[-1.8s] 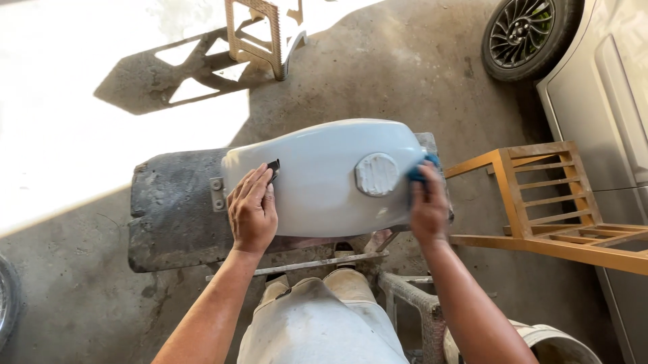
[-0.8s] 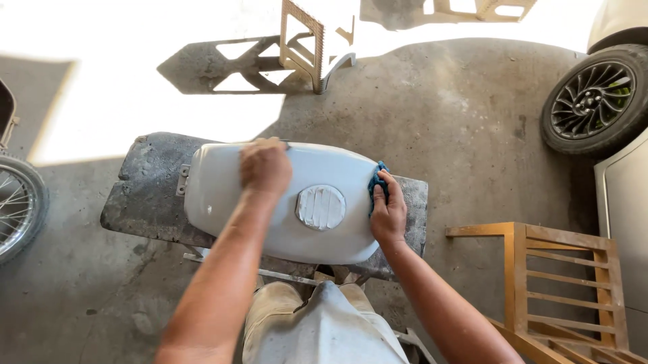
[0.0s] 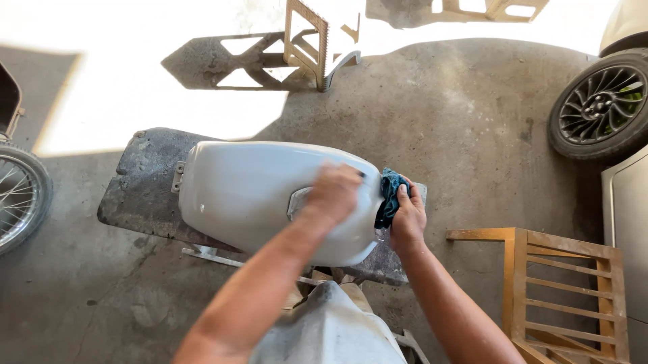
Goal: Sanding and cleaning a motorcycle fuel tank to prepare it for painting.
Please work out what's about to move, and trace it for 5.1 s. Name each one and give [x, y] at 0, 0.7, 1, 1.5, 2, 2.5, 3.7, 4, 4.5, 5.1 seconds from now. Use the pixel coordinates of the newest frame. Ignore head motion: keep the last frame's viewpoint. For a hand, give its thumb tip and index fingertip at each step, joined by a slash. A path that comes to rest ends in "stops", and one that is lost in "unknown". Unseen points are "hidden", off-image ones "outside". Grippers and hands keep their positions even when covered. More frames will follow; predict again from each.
light gray motorcycle fuel tank: [280, 202] [290, 207] [275, 210] [263, 212] [244, 202] [244, 202] [276, 198] [274, 199] [276, 196] [265, 198]
blue cloth: [389, 197] [381, 182] [300, 165] [304, 173] [243, 239] [217, 240] [366, 177] [340, 181] [271, 166] [281, 167]
dark sandpaper piece: [358, 174] [215, 148] [206, 178] [160, 177] [163, 179] [218, 207] [400, 237] [411, 218] [349, 223] [352, 214]
left hand: [346, 181]/[350, 182] [220, 155]/[228, 152] [199, 183]/[204, 171] [153, 180]/[164, 178] [154, 178]/[165, 180] [208, 201]/[224, 197] [379, 197]/[384, 170] [342, 190]/[344, 187] [279, 177]/[279, 150] [293, 180]/[293, 154]
right hand: [405, 186]/[399, 177] [383, 181]/[381, 171] [260, 165]/[265, 145] [280, 165]/[294, 152] [247, 259]/[230, 244] [212, 216]/[223, 204] [402, 240]/[411, 225] [406, 222]/[412, 212] [342, 248]/[341, 227] [343, 237]/[346, 216]

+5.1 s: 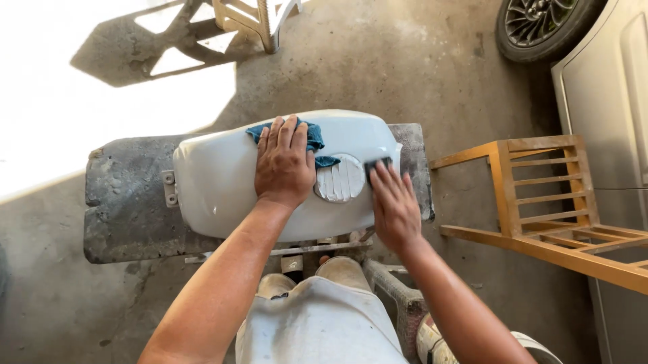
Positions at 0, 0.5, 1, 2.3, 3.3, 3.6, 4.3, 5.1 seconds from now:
light gray motorcycle fuel tank: [288, 176] [285, 174] [285, 178] [309, 173] [311, 169] stops
blue cloth: [294, 139] [294, 136] [295, 139] [262, 131] [295, 122] [298, 120] stops
dark sandpaper piece: [379, 167] [383, 158] [380, 151] [406, 136] [390, 137] [399, 134] [401, 136] [402, 138]
left hand: [310, 149]/[302, 121] [310, 148]/[304, 121] [312, 152]/[305, 125] [283, 137]/[263, 112] [304, 127]/[290, 108] [306, 125]/[291, 107] stops
right hand: [377, 192]/[373, 171] [378, 180]/[380, 160] [373, 169]/[377, 147] [420, 143]/[405, 135] [390, 134]/[381, 137] [404, 144]/[398, 129] [392, 134]/[380, 122] [412, 142]/[402, 135]

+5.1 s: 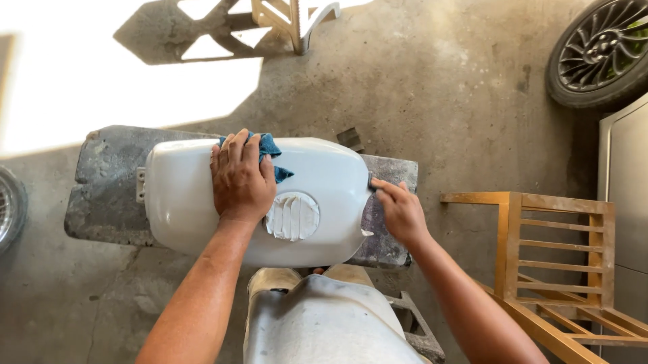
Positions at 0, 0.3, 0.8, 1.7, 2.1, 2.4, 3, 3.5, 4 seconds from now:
light gray motorcycle fuel tank: [257, 202] [257, 203] [248, 205] [259, 201] [267, 204] [268, 205] [260, 205] [258, 217] [280, 210]
blue cloth: [259, 151] [257, 152] [260, 155] [152, 159] [163, 155] [157, 151] [117, 173] [125, 192] [214, 217]
dark sandpaper piece: [373, 184] [370, 181] hidden hidden [394, 207] [391, 206] [401, 237] [389, 248] [399, 244]
left hand: [267, 157]/[256, 136] [266, 159]/[255, 139] [273, 163]/[263, 137] [147, 158]/[149, 151] [157, 136]/[159, 143] [164, 141]/[168, 153] [129, 166]/[126, 167] [132, 185]/[133, 186] [262, 247]/[251, 199]
right hand: [382, 191]/[373, 181] [375, 183]/[371, 176] [348, 180]/[346, 166] [316, 177]/[315, 167] [402, 199]/[397, 197] [396, 196]/[389, 199] [398, 239]/[397, 238] [386, 246]/[386, 242] [394, 242]/[396, 237]

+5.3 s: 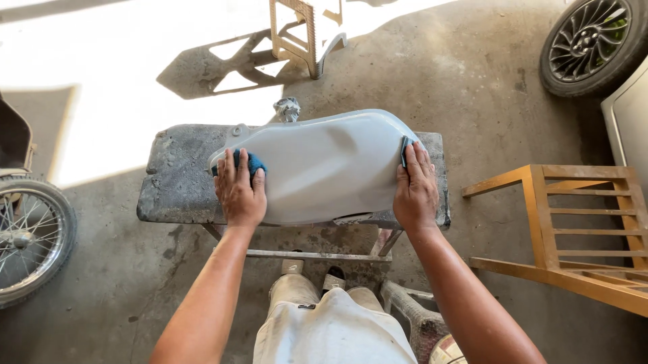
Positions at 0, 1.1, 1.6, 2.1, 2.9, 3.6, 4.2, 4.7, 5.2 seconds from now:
light gray motorcycle fuel tank: [316, 170] [307, 170] [304, 167] [306, 177] [323, 171] [325, 168] [312, 166] [295, 168] [301, 166]
blue cloth: [246, 164] [280, 149] [286, 141] [364, 130] [383, 121] [383, 123] [290, 149] stops
dark sandpaper piece: [406, 152] hidden [407, 142] [430, 163] [456, 201] [453, 181] [341, 145] hidden hidden
left hand: [261, 170]/[242, 149] [299, 168]/[302, 139] [301, 150]/[301, 131] [412, 154]/[404, 150] [410, 156]/[409, 144] [396, 141]/[396, 121] [294, 183]/[306, 164] stops
right hand: [403, 166]/[410, 144] [345, 137]/[345, 131] [404, 149]/[408, 137] [444, 173]/[438, 162] [472, 209]/[465, 201] [461, 192]/[456, 184] [335, 163]/[341, 143] [388, 142]/[391, 140] [335, 144]/[333, 135]

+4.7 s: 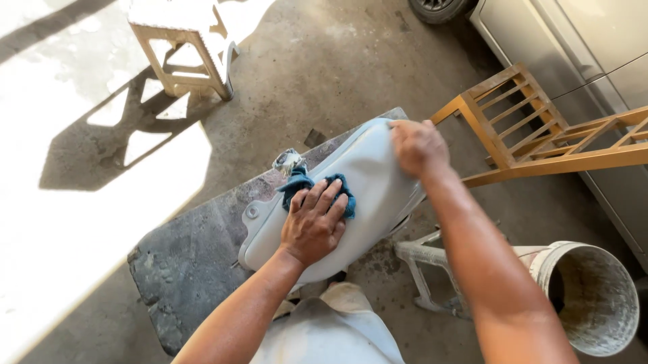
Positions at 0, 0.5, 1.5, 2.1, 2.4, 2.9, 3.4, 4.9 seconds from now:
light gray motorcycle fuel tank: [334, 204] [340, 199] [351, 196] [351, 201] [354, 194] [369, 191] [370, 193] [372, 185]
blue cloth: [316, 192] [317, 189] [323, 189] [323, 192] [332, 182] [383, 135] [393, 122] [398, 117]
dark sandpaper piece: hidden hidden [388, 168] [403, 144] [432, 145] [412, 194] [428, 179] [438, 160]
left hand: [340, 218]/[344, 194] [341, 217]/[345, 194] [344, 216]/[348, 193] [342, 217]/[348, 192] [352, 208]/[359, 183] [400, 153]/[404, 127] [420, 149]/[420, 130] [403, 122]/[399, 111]
right hand: [394, 131]/[391, 127] [356, 161]/[345, 152] [402, 179]/[399, 156] [421, 147]/[411, 138] [437, 152]/[434, 133] [417, 210]/[416, 187] [430, 195]/[425, 179] [443, 173]/[434, 157]

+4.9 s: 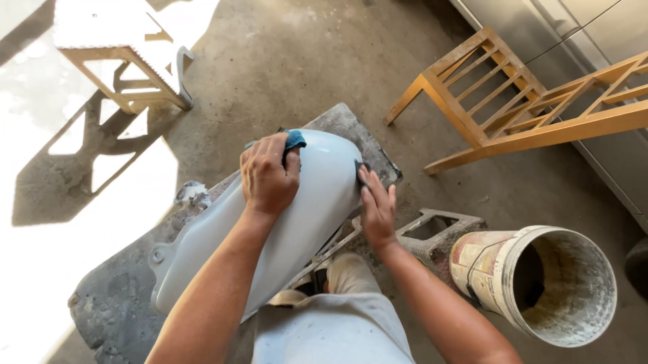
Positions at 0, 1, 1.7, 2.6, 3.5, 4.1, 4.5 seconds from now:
blue cloth: [288, 142] [252, 180] [252, 179] [251, 181] [332, 131] [354, 161] [241, 196]
dark sandpaper piece: [361, 174] [286, 143] [315, 142] [321, 143] [396, 161] [398, 153] [353, 156]
left hand: [293, 148]/[289, 135] [274, 174]/[261, 164] [275, 173]/[260, 163] [276, 174]/[260, 165] [352, 146]/[343, 140] [378, 195]/[372, 174] [277, 199]/[253, 180]
right hand: [366, 190]/[359, 171] [305, 143]/[283, 143] [332, 136]/[312, 139] [340, 143]/[317, 140] [409, 159]/[393, 158] [407, 149]/[395, 151] [370, 173]/[355, 155]

